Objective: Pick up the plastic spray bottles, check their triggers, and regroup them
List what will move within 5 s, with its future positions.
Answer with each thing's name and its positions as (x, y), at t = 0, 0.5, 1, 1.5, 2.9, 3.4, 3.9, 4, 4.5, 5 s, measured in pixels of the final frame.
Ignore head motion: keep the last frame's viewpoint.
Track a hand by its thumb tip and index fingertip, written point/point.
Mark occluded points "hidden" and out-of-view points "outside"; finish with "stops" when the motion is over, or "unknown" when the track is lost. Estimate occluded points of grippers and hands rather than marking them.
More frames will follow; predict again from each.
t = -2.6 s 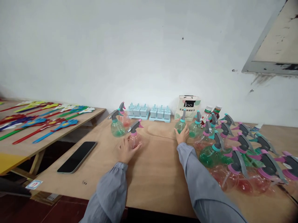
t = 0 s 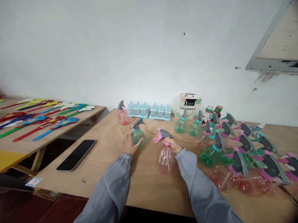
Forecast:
pink spray bottle with pink and gray trigger: (166, 155) (165, 152) (166, 145) (186, 135) stops
green spray bottle with teal and gray trigger: (137, 134) (137, 135) (138, 135) (138, 135) (166, 146) (168, 149) (170, 153) (169, 154) (168, 156) (165, 156)
pink spray bottle with pink and gray trigger: (123, 115) (123, 115) (123, 115) (123, 115) (123, 115) (129, 127) (135, 141) (136, 144) stops
left hand: (141, 138)/(133, 133) (141, 138)/(133, 133) (141, 138)/(133, 133) (142, 138)/(134, 133) (139, 131)/(134, 127) unknown
right hand: (161, 139)/(157, 138) (163, 135)/(158, 135) (168, 130)/(166, 130) (185, 122)/(186, 123) (162, 137)/(159, 129) (164, 137)/(159, 133) (166, 134)/(161, 135) (166, 136)/(160, 136) (168, 137)/(161, 135) (166, 139)/(159, 136)

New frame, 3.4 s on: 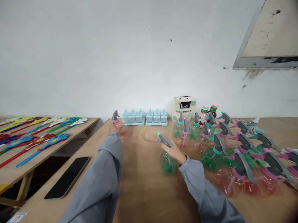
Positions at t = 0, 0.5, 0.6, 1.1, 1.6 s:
green spray bottle with teal and gray trigger: (168, 157) (170, 163) (169, 164) (168, 166) (165, 167)
pink spray bottle with pink and gray trigger: (124, 138) (132, 152) (134, 155) stops

